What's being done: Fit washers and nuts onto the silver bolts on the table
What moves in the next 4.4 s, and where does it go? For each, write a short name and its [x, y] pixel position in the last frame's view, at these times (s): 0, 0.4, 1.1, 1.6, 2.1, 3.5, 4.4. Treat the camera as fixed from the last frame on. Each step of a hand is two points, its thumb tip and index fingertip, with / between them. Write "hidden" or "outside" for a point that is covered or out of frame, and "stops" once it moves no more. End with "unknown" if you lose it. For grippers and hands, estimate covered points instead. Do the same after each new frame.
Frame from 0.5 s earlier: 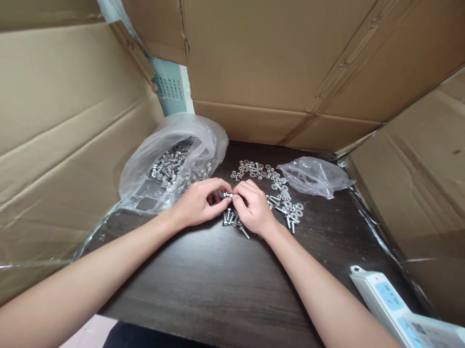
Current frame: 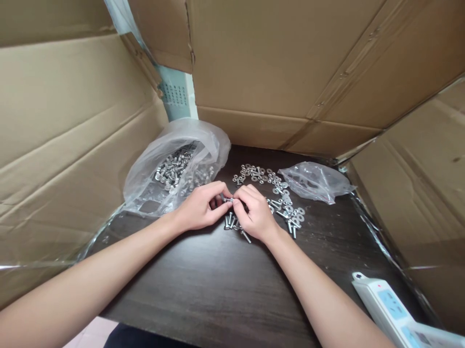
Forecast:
silver bolt with washer and nut: [229, 200] [229, 200] [227, 200] [227, 201] [224, 198] [231, 192] [236, 188]
left hand: [231, 204]/[228, 203] [231, 203]/[228, 203] [233, 204]/[226, 202] [232, 203]/[226, 203] [228, 201]/[225, 197] [219, 181]/[225, 187] [231, 190]/[228, 190]
right hand: [235, 199]/[236, 209] [235, 198]/[235, 209] [232, 200]/[234, 210] [232, 200]/[234, 212] [231, 200]/[226, 203] [238, 193]/[233, 197] [245, 189]/[240, 194]

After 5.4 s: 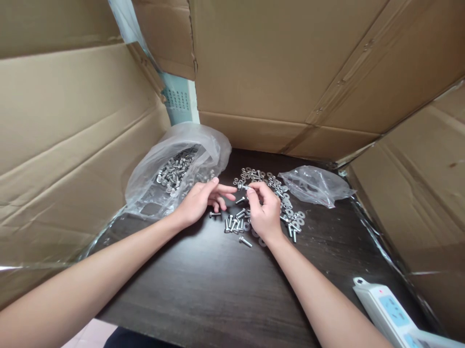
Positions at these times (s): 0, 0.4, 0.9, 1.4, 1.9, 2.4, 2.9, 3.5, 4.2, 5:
silver bolt with washer and nut: [243, 187] [243, 187] [242, 188] [242, 187] [240, 189] [240, 189] [239, 190] [233, 197] stops
left hand: [223, 178]/[236, 191] [224, 184]/[208, 201] [228, 200]/[207, 208] [211, 209]/[222, 223] [213, 214]/[212, 224] [221, 190]/[231, 175] [213, 187]/[229, 185] [233, 203]/[232, 197] stops
right hand: [250, 189]/[246, 191] [250, 189]/[247, 192] [249, 190]/[245, 193] [249, 189]/[245, 193] [247, 190]/[244, 195] [246, 190]/[243, 195] [246, 191]/[243, 196] [239, 197]/[236, 202] stops

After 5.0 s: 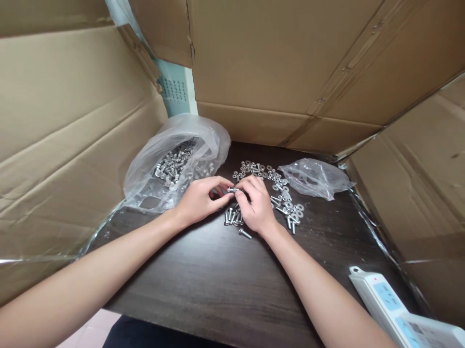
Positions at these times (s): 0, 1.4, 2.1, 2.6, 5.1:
right hand: [237, 190]/[234, 195] [238, 192]/[234, 195] [238, 192]/[233, 194] [235, 193]/[231, 195] [241, 190]/[239, 178]

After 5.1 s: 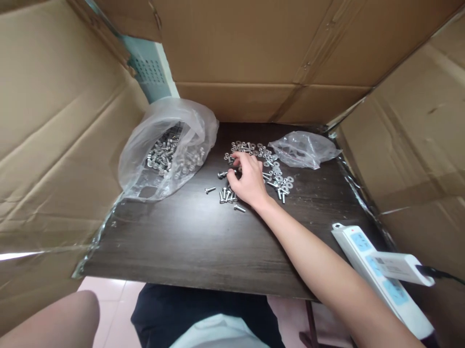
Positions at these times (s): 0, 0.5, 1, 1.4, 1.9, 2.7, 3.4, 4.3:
right hand: [233, 171]/[230, 159] [232, 169]/[231, 157] [235, 172]/[228, 167] [229, 175]/[225, 174] [225, 174]/[224, 174] [226, 169]/[223, 171] stops

